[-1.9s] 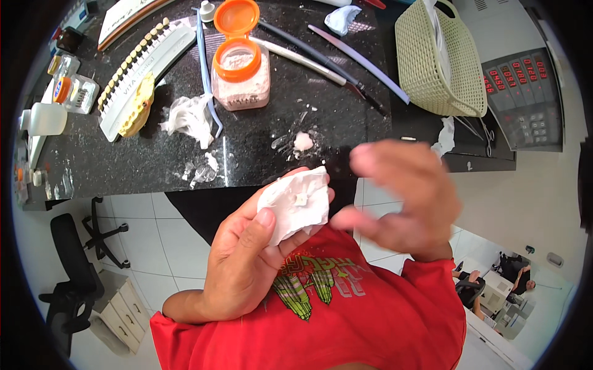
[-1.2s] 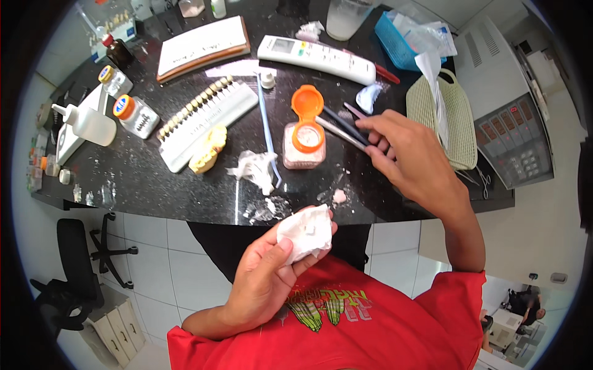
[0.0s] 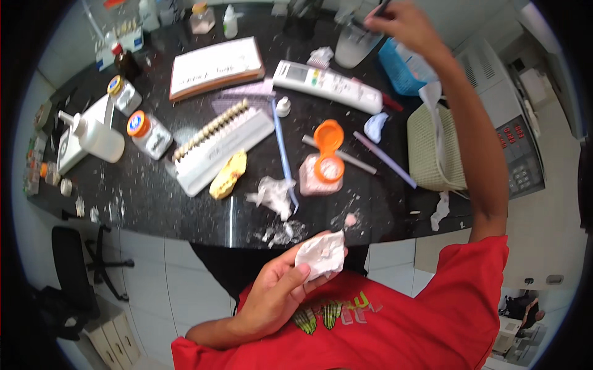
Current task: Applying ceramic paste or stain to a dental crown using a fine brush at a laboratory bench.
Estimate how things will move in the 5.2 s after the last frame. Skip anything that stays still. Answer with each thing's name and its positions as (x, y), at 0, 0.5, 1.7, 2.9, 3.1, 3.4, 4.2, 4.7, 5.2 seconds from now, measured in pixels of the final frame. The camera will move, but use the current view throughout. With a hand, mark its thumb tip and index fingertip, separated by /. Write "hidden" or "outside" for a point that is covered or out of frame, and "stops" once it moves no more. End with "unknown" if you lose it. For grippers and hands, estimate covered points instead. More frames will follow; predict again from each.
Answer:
folded white tissue: (321, 254) (291, 271) (328, 261) (324, 257) (323, 257) (323, 256) (321, 253) (319, 248) hidden
small ceramic dental crown: (325, 252) (295, 268) (331, 259) (327, 255) (327, 255) (327, 254) (327, 251) (327, 245) hidden
fine brush with dark handle: (378, 13) (364, 250) (414, 233) (405, 232) (406, 233) (407, 234) (388, 235) (380, 257) (377, 255)
left hand: (312, 265)/(329, 238) (279, 281)/(303, 248) (319, 264)/(327, 239) unknown
right hand: (382, 18)/(385, 17) (368, 244)/(373, 232) (401, 231)/(407, 225) (393, 235)/(401, 227) (395, 237)/(404, 229) (395, 237)/(403, 228) (401, 251)/(403, 237) (381, 267)/(389, 255) (376, 264)/(386, 252)

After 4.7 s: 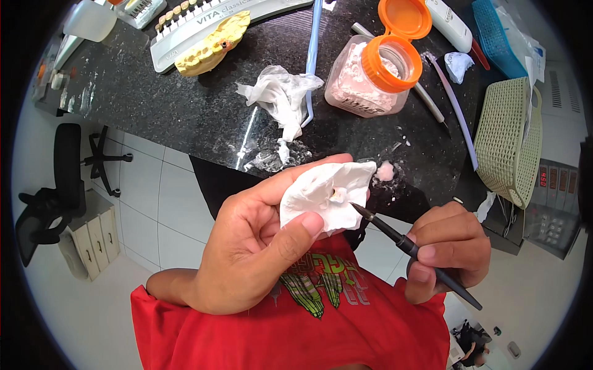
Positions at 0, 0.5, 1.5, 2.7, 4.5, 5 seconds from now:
folded white tissue: (326, 196) hidden hidden hidden (323, 202) (321, 209)
small ceramic dental crown: (339, 195) hidden hidden hidden (333, 202) (330, 211)
fine brush with dark handle: (419, 254) (416, 249) (420, 247) (424, 250) (536, 235) hidden
right hand: (400, 257)/(423, 249) (396, 251)/(421, 242) (417, 259)/(435, 235) (424, 263)/(440, 238) (522, 290)/(540, 248) unknown

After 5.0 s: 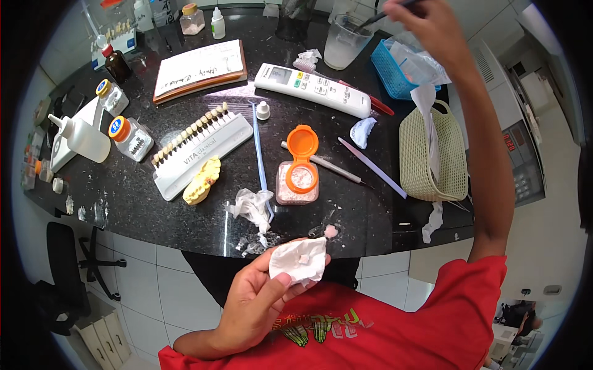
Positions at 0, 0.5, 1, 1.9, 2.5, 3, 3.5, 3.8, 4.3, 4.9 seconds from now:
folded white tissue: (298, 260) (293, 261) (284, 262) stops
small ceramic dental crown: (304, 259) (299, 258) (290, 258) stops
fine brush with dark handle: (389, 12) (386, 97) (356, 240) (360, 268) stops
left hand: (292, 273)/(305, 242) (281, 269)/(298, 243) (273, 271)/(291, 245) (277, 268)/(286, 239) stops
right hand: (391, 11)/(396, 14) (474, 170)/(471, 136) (340, 248)/(338, 237) (361, 271)/(365, 264) stops

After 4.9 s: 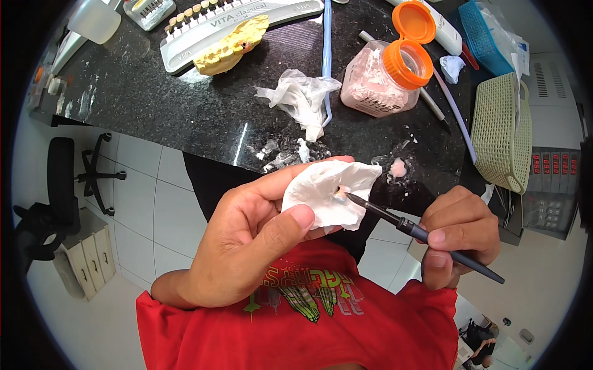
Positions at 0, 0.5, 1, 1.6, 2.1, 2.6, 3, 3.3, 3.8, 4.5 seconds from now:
fine brush with dark handle: (425, 235) (426, 237) (439, 234) (454, 230) (466, 212) (460, 213) (463, 219) (432, 242) (427, 241) (428, 240)
left hand: (316, 206)/(338, 165) (322, 204)/(333, 164) (321, 205)/(332, 165) (319, 203)/(334, 165) (325, 196)/(328, 170) (324, 195)/(324, 173) (309, 195)/(331, 168) (331, 199)/(337, 170) (333, 201)/(338, 170) (337, 201)/(339, 172)

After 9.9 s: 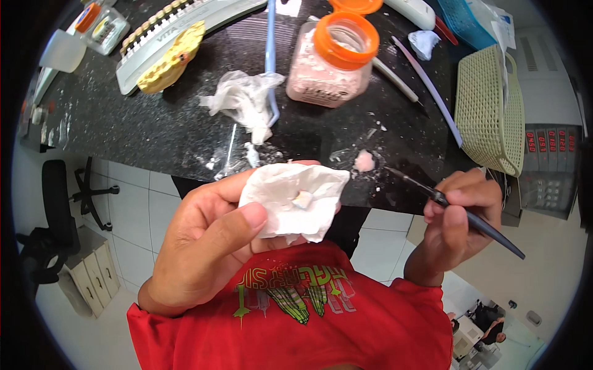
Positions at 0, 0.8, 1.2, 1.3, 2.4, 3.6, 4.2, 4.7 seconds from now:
fine brush with dark handle: (457, 208) (438, 235) (405, 243) (401, 244) (399, 242) (399, 244) (398, 241) (404, 239)
left hand: (269, 203)/(301, 169) (277, 202)/(299, 171) (279, 207)/(305, 174) (281, 207)/(306, 175) unknown
right hand: (453, 209)/(458, 190) (432, 253)/(447, 232) (387, 251)/(409, 238) (385, 248)/(406, 238) (388, 257)/(406, 235) (384, 248)/(403, 237) (382, 247)/(400, 235) (389, 245)/(411, 233)

